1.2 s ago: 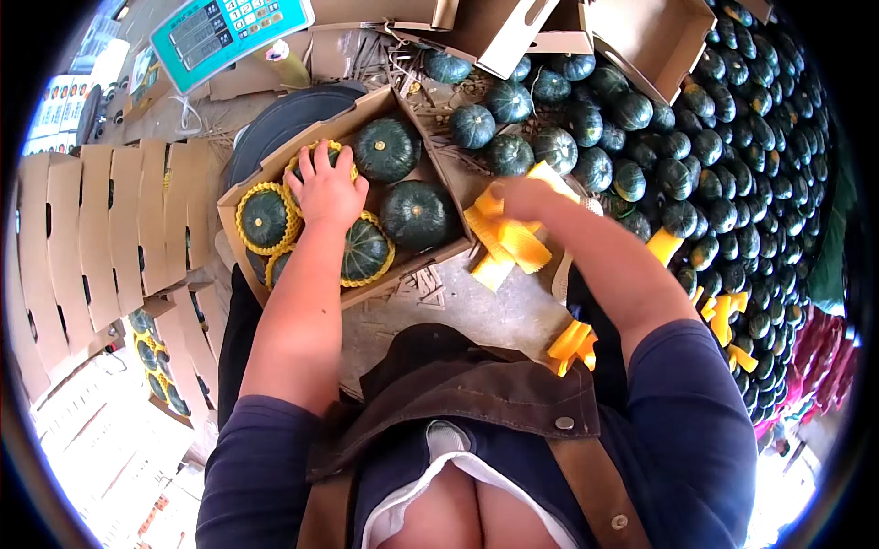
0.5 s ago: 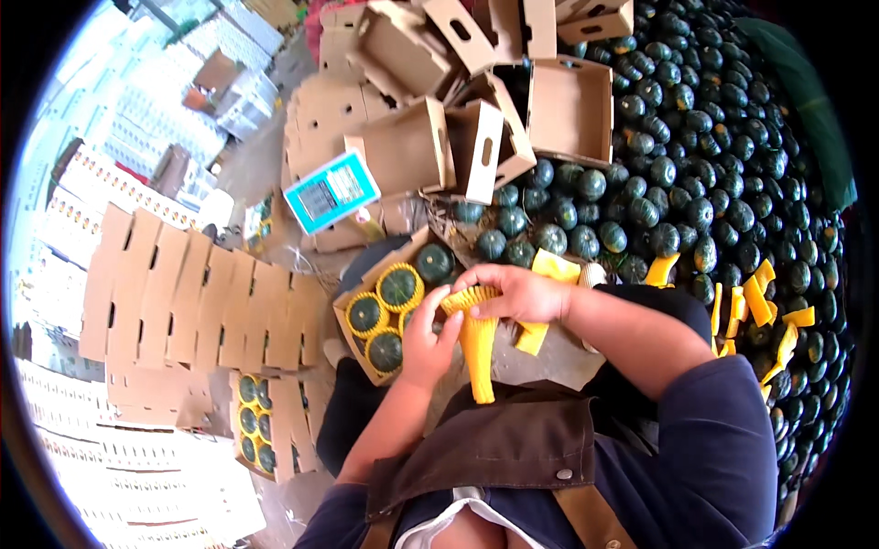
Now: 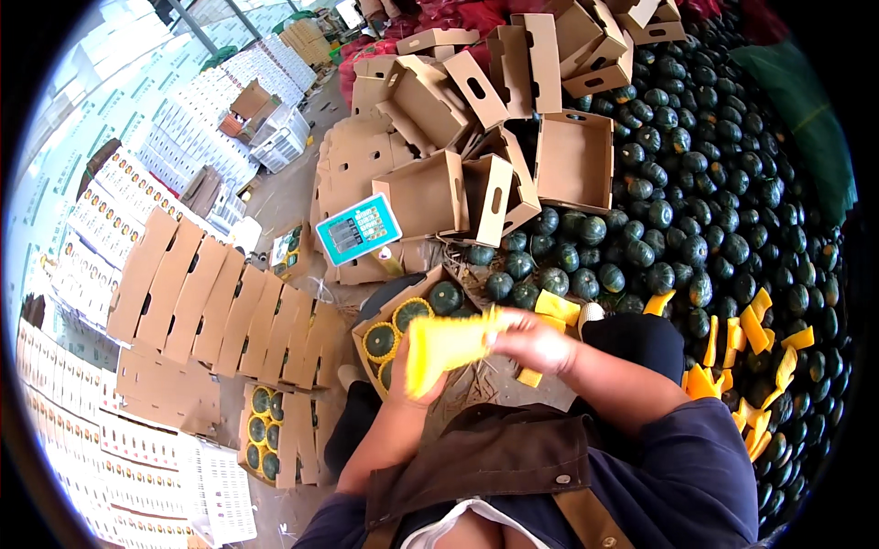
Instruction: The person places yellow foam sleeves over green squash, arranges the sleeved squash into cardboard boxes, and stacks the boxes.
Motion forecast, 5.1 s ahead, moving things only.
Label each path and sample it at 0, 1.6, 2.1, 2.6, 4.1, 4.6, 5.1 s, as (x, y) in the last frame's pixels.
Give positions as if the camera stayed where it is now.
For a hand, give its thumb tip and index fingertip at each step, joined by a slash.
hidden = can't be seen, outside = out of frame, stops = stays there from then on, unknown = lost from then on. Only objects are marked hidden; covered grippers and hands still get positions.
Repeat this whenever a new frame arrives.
dark green squash: (445, 296) (445, 296) (439, 288) (421, 312) (455, 326) (426, 299) (461, 319)
yellow foam sleeve: (445, 344) (480, 323) (462, 332) (468, 302) (434, 332) (424, 315) (458, 321)
left hand: (424, 332)/(444, 322) (493, 319)/(505, 316) (444, 288)/(428, 278) (382, 313)/(421, 288) (423, 334)/(457, 303) (387, 309)/(423, 280) (423, 312)/(437, 295)
right hand: (489, 341)/(472, 336) (486, 325)/(477, 331) (473, 350)/(466, 347) (496, 280)/(469, 284) (460, 293)/(460, 286) (467, 317)/(465, 309) (481, 282)/(470, 274)

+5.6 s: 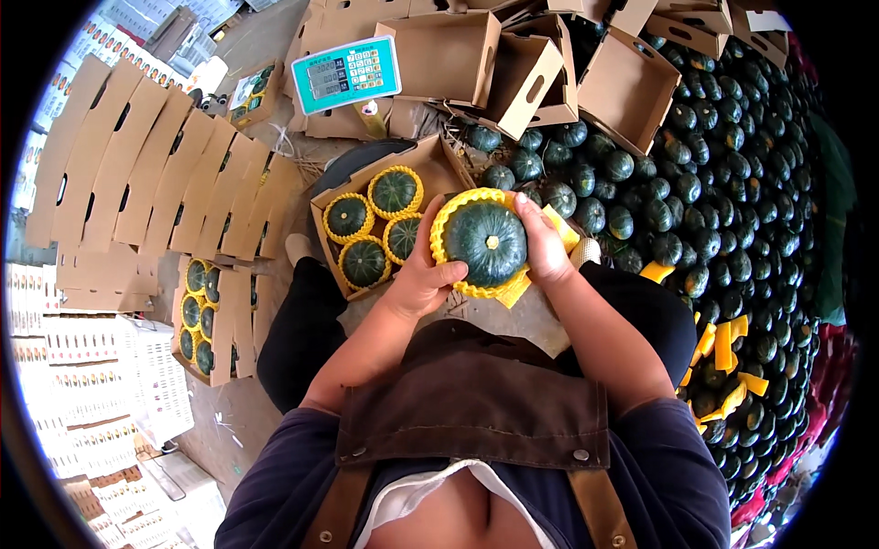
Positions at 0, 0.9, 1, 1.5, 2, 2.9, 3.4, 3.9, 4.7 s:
dark green squash: (485, 243) (413, 160) (420, 161) (426, 171) (433, 171) stops
yellow foam sleeve: (482, 247) (404, 163) (410, 164) (422, 172) (433, 173) stops
yellow foam sleeve: hidden hidden hidden hidden (518, 230) (499, 291) (518, 297) (474, 263) (509, 287)
left hand: (465, 268)/(446, 200) (428, 199)/(415, 169) (425, 205)/(412, 176) (416, 207)/(406, 181) (415, 207)/(404, 176) (494, 254)/(485, 225) (484, 311)/(501, 270) (466, 265)/(456, 243) (483, 241)/(483, 243)
right hand: (518, 194)/(492, 194) (418, 190)/(411, 144) (426, 191)/(415, 149) (435, 201)/(415, 166) (501, 178)/(502, 173) (521, 265)/(501, 221) (557, 284)/(565, 265) (519, 236)/(489, 242) (552, 271)/(503, 271)

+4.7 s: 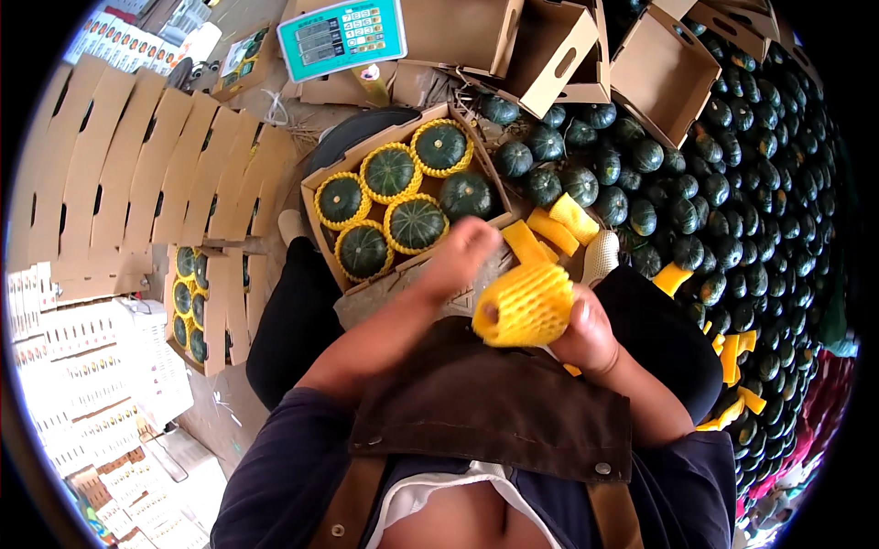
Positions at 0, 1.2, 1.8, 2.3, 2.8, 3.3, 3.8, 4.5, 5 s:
dark green squash: (466, 196) (504, 226) (462, 249) (445, 219) (448, 251) (496, 242) (493, 259) (488, 226) (464, 219)
yellow foam sleeve: (523, 305) (558, 216) (519, 297) (499, 245) (427, 278) (471, 253) (490, 259) (476, 235) (456, 229)
left hand: (495, 238)/(494, 238) (499, 304)/(454, 233) (483, 355)/(428, 208) (462, 265)/(404, 187) (368, 308)/(445, 219) (409, 244)/(452, 203) (451, 260)/(447, 210) (438, 225)/(445, 209) (440, 249)/(426, 212)
right hand: (580, 307)/(519, 292) (570, 216)/(515, 195) (532, 378)/(490, 306) (492, 353)/(527, 276) (514, 301)/(533, 238) (564, 226)/(545, 188) (551, 219)/(523, 195) (479, 258)/(478, 188) (462, 238)/(442, 196)

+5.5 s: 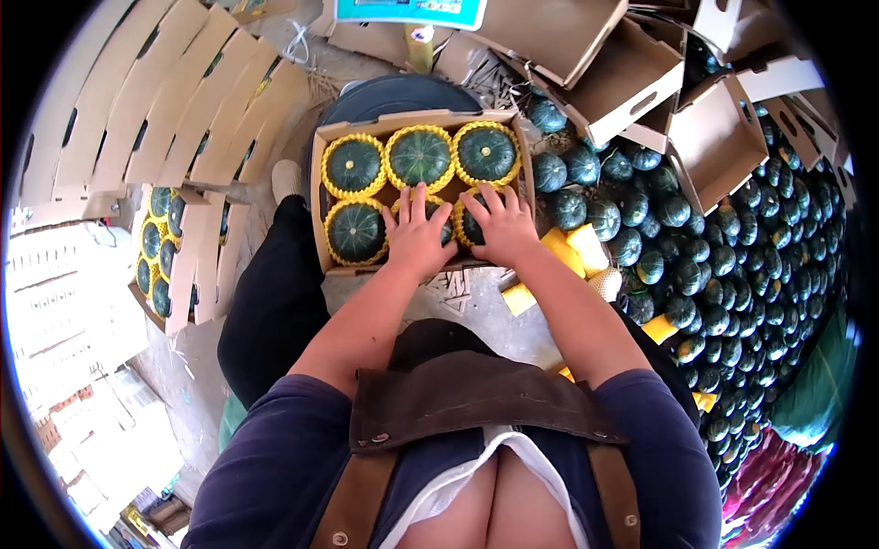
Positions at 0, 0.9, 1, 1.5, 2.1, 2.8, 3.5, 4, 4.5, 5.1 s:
dark green squash: (486, 154) (486, 154) (486, 154) (488, 172) (307, 169) (103, 240) (117, 216) (116, 216) (123, 210) (121, 207)
yellow foam sleeve: (486, 156) (486, 156) (486, 156) (485, 174) (302, 174) (103, 244) (118, 220) (117, 219) (124, 212) (121, 209)
dark green squash: (483, 220) (492, 227) (492, 227) (492, 237) (366, 229) (135, 240) (144, 218) (141, 213) (151, 204) (140, 210)
yellow foam sleeve: (474, 220) (493, 229) (493, 229) (491, 239) (365, 231) (135, 243) (144, 221) (140, 216) (151, 206) (138, 212)
open cardboard box: (422, 194) (422, 194) (422, 194) (410, 197) (261, 237) (119, 291) (129, 265) (131, 264) (147, 251) (135, 258)
left hand: (451, 246)/(446, 206) (288, 265)/(281, 251) (307, 254)/(301, 242) (345, 241)/(338, 224) (264, 319)/(245, 287) (169, 364)/(165, 353) (161, 330)/(158, 319) (161, 332)/(162, 324) (191, 330)/(181, 323) (164, 286)/(160, 282)
right hand: (477, 249)/(467, 196) (518, 262)/(533, 244) (526, 269)/(542, 252) (517, 255)/(521, 249) (422, 252)/(424, 215) (160, 214)/(168, 194) (170, 202)/(177, 195) (170, 193)/(167, 186) (221, 208)/(210, 193) (304, 245)/(295, 223)

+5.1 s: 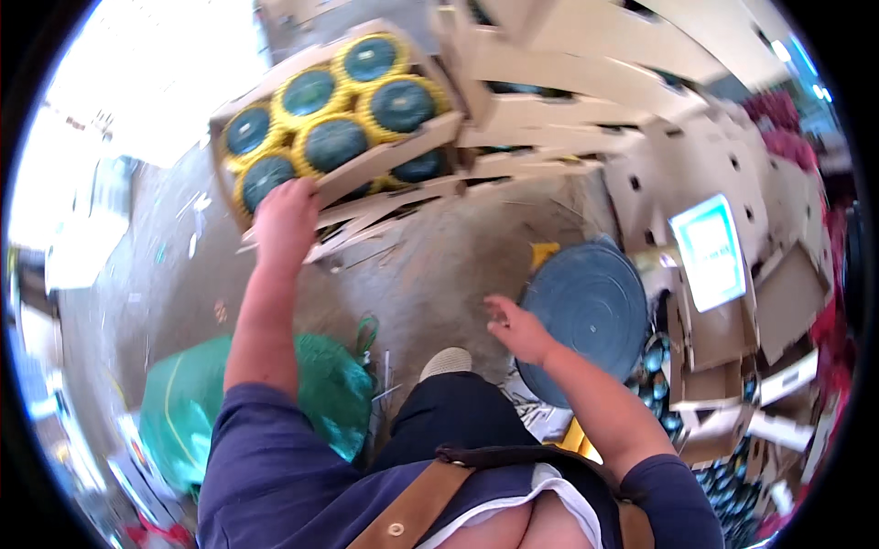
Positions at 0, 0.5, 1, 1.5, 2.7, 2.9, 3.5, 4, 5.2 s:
open cardboard box: (717, 324) (717, 324) (737, 299) (801, 447) (589, 318) stops
yellow foam sleeve: hidden (555, 447) (555, 447) (555, 447) (556, 452) (563, 472) (572, 515) (588, 515) (588, 515)
left hand: (310, 201)/(306, 189) (439, 313)/(445, 294) (478, 336)/(482, 324) (555, 359)/(567, 334) (377, 323)/(375, 294) (407, 314)/(409, 283) (565, 392)/(581, 364) (564, 447)/(573, 430) (620, 483)/(626, 461)
right hand: (491, 321)/(491, 291) (680, 368)/(685, 361) (715, 360)/(719, 360) (742, 497)/(745, 506) (553, 457)/(562, 439) (570, 473)/(580, 453) (564, 527)/(569, 522) (558, 498)/(555, 498) (629, 489)/(625, 469)

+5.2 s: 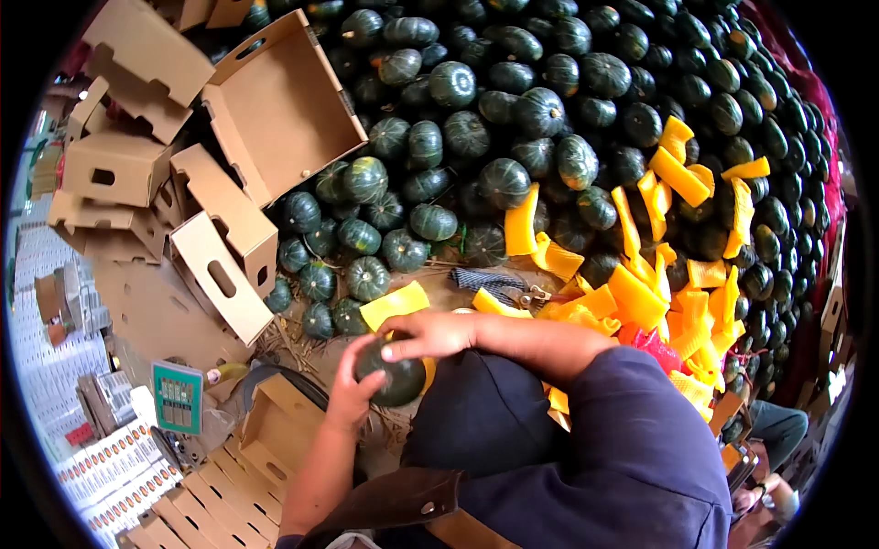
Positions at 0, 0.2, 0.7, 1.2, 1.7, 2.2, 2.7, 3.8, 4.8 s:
dark green squash: (390, 371) (397, 396) (384, 395) (397, 400) (393, 413) (392, 423) (388, 409) (371, 376) (359, 392)
dark green squash: (504, 183) (504, 183) (504, 183) (445, 209) (447, 217) stops
dark green squash: hidden hidden hidden hidden (480, 195) (480, 195) (474, 198) (419, 359) (401, 389)
left hand: (382, 377)/(368, 339) (387, 392)/(386, 365) (374, 394)/(378, 372) (387, 401)/(383, 378) (383, 413)/(378, 391) (388, 425)/(382, 403) (382, 411)/(375, 389) (335, 373)/(374, 341) (332, 394)/(367, 374)
right hand: (387, 353)/(381, 329) (490, 201)/(498, 178) (537, 172)/(549, 158) (456, 231)/(456, 196) (524, 301)/(529, 278) (478, 218)/(472, 180) (475, 218)/(479, 171) (432, 318)/(419, 324) (571, 257)/(599, 232)

